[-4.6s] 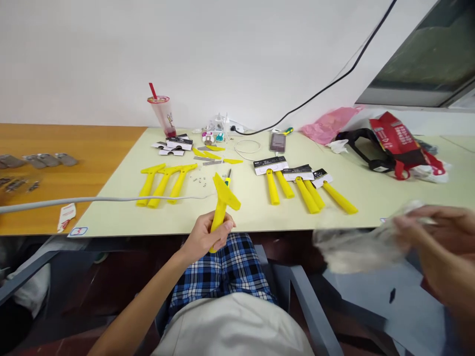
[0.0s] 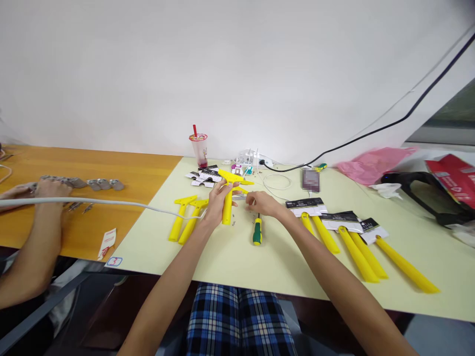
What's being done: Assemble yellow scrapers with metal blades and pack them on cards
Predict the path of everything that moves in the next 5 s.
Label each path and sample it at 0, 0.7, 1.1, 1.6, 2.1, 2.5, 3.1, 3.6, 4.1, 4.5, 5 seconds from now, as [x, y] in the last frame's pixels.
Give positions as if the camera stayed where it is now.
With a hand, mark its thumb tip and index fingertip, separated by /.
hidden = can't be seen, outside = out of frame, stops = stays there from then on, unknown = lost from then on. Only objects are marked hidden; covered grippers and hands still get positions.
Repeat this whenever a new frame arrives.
yellow scraper handle: [229, 198] [225, 200] [226, 201] [236, 208] [240, 216] [238, 219] [234, 221] [225, 214] [227, 216] [228, 217] [233, 222]
metal scraper blade: [239, 197] [240, 195] [254, 182] [264, 180] [251, 187] [248, 189] [241, 192] [227, 185] [231, 188] [233, 188] [244, 197]
left hand: [236, 184]/[230, 182] [232, 185]/[226, 182] [232, 186]/[228, 184] [245, 195]/[240, 194] [255, 204]/[252, 194] [255, 205]/[252, 196] [247, 195]/[242, 198] [226, 184]/[223, 189] [232, 186]/[227, 190] [236, 189]/[230, 191] [246, 195]/[243, 199]
right hand: [248, 208]/[246, 206] [240, 200]/[246, 201] [254, 185]/[260, 189] [268, 183]/[264, 185] [254, 193]/[252, 183] [251, 195]/[249, 190] [248, 197]/[241, 194] [255, 215]/[253, 208] [254, 216]/[254, 215] [254, 211]/[252, 215] [259, 193]/[258, 196]

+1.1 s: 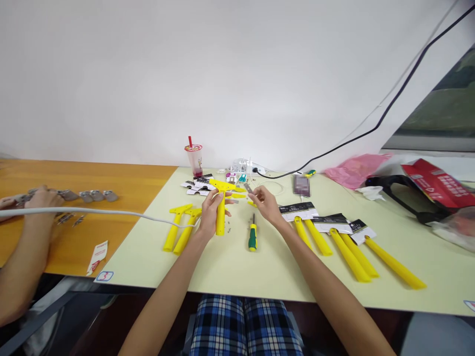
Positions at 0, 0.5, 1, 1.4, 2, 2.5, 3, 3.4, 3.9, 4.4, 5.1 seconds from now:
yellow scraper handle: [221, 208] [231, 215] [236, 222] [234, 225] [229, 227] [221, 221] [223, 223] [224, 224] [228, 229] [228, 229] [218, 218]
metal scraper blade: [249, 189] [258, 186] [245, 193] [242, 195] [236, 199] [222, 192] [226, 195] [228, 195] [239, 203] [238, 202] [217, 190]
left hand: [227, 192]/[223, 191] [240, 200]/[235, 200] [250, 209]/[246, 200] [249, 210]/[246, 202] [242, 201]/[237, 204] [221, 191]/[218, 196] [227, 193]/[222, 197] [231, 195]/[225, 198] [240, 201]/[238, 205] [237, 201]/[237, 204] [214, 188]/[213, 194]
right hand: [248, 192]/[254, 195] [261, 189]/[258, 191] [248, 199]/[246, 190] [245, 201]/[243, 197] [242, 203]/[236, 200] [250, 222]/[248, 214] [250, 222]/[250, 222] [250, 217]/[247, 221] [253, 199]/[253, 202] [254, 193]/[255, 199] unknown

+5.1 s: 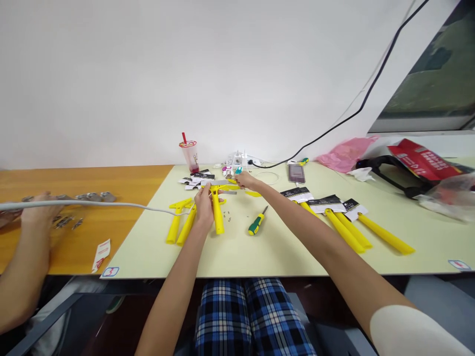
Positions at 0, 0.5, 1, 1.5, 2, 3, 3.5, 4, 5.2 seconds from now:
yellow scraper handle: [217, 209] [216, 208] [227, 214] [230, 218] [232, 220] [232, 220] [233, 220] stops
metal scraper blade: [215, 183] [210, 182] [232, 189] [238, 196] [242, 197] [237, 197] hidden hidden [241, 188]
yellow clamp plate: [252, 194] [252, 194] [255, 192] [259, 182] [268, 189] [249, 192] [247, 192] [246, 197] [253, 196]
left hand: [211, 180]/[211, 186] [207, 180]/[207, 185] [230, 186]/[230, 191] [238, 192]/[237, 195] [241, 194]/[240, 197] [238, 193]/[236, 195] [239, 196]/[239, 194] [242, 194]/[240, 194] [246, 196]/[244, 193]

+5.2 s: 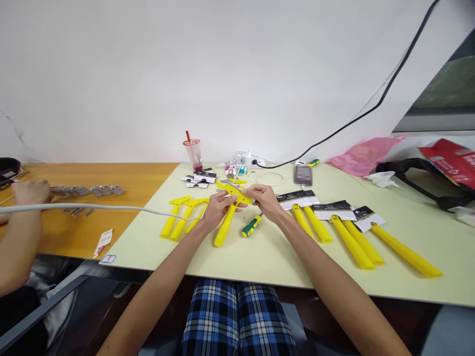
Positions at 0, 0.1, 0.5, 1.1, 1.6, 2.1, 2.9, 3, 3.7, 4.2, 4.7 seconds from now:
yellow scraper handle: [228, 219] [227, 218] [226, 216] [221, 220] [220, 247] [219, 250] stops
metal scraper blade: [235, 187] [235, 187] [234, 185] [230, 188] [232, 217] [231, 220] [228, 218] [228, 218] [227, 217] [227, 218] hidden
yellow clamp plate: [237, 195] [237, 195] [235, 193] [226, 193] [230, 221] [228, 225] [225, 223] [226, 223] [224, 222] [224, 222] [227, 225]
left hand: [239, 196]/[239, 193] [239, 195]/[240, 192] [239, 194]/[239, 189] [228, 195]/[227, 200] [232, 221]/[228, 229] [231, 223]/[227, 232] [226, 222]/[225, 228] stops
right hand: [241, 191]/[246, 196] [240, 192]/[245, 196] [240, 192]/[241, 197] [248, 187]/[245, 187] [248, 202]/[241, 190] [249, 201]/[243, 189] [246, 191]/[248, 192] [245, 194]/[247, 193] [219, 211]/[231, 211] [212, 215]/[221, 214] [210, 226]/[219, 216]

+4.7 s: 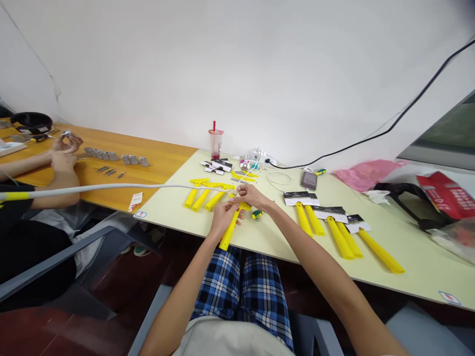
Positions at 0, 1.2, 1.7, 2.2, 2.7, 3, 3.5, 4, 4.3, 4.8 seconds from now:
yellow scraper handle: [231, 224] [230, 223] [231, 223] [232, 223] [231, 225] [231, 225] [230, 223] [232, 225] [232, 224] [244, 207]
yellow clamp plate: [241, 205] [240, 204] [242, 204] [241, 204] [237, 204] [235, 202] [237, 202] [242, 204] [244, 205] [251, 202]
left hand: [241, 202]/[241, 207] [242, 201]/[238, 208] [244, 202]/[239, 209] [243, 201]/[239, 208] [241, 201]/[238, 205] [239, 201]/[236, 204] [240, 201]/[235, 204] [244, 203]/[240, 205] [247, 204]/[237, 202] [244, 215]/[253, 197]
right hand: [229, 202]/[236, 197] [254, 205]/[255, 204] [250, 184]/[254, 189] [256, 180]/[262, 186] [239, 203]/[243, 205] [238, 205]/[243, 204] [241, 200]/[243, 200] [241, 199]/[242, 202] [242, 204]/[249, 206] [249, 199]/[254, 202]

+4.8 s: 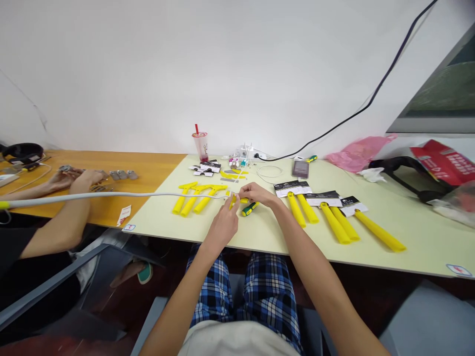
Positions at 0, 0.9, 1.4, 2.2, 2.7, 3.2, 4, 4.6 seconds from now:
yellow scraper handle: [233, 206] [236, 198] [238, 206] [224, 174] [220, 177] [218, 176] [225, 179] [223, 177]
metal scraper blade: hidden hidden [246, 171] [230, 151] [230, 153] [225, 150] [237, 157] [232, 154]
yellow clamp plate: [239, 200] [241, 194] [245, 179] [230, 156] [229, 158] [225, 155] [235, 162] [231, 159]
left hand: [234, 214]/[241, 195] [233, 210]/[243, 196] [243, 197]/[239, 179] [227, 165]/[223, 152] [223, 174]/[221, 153] [222, 170]/[218, 152] [228, 174]/[229, 158] [225, 173]/[225, 158]

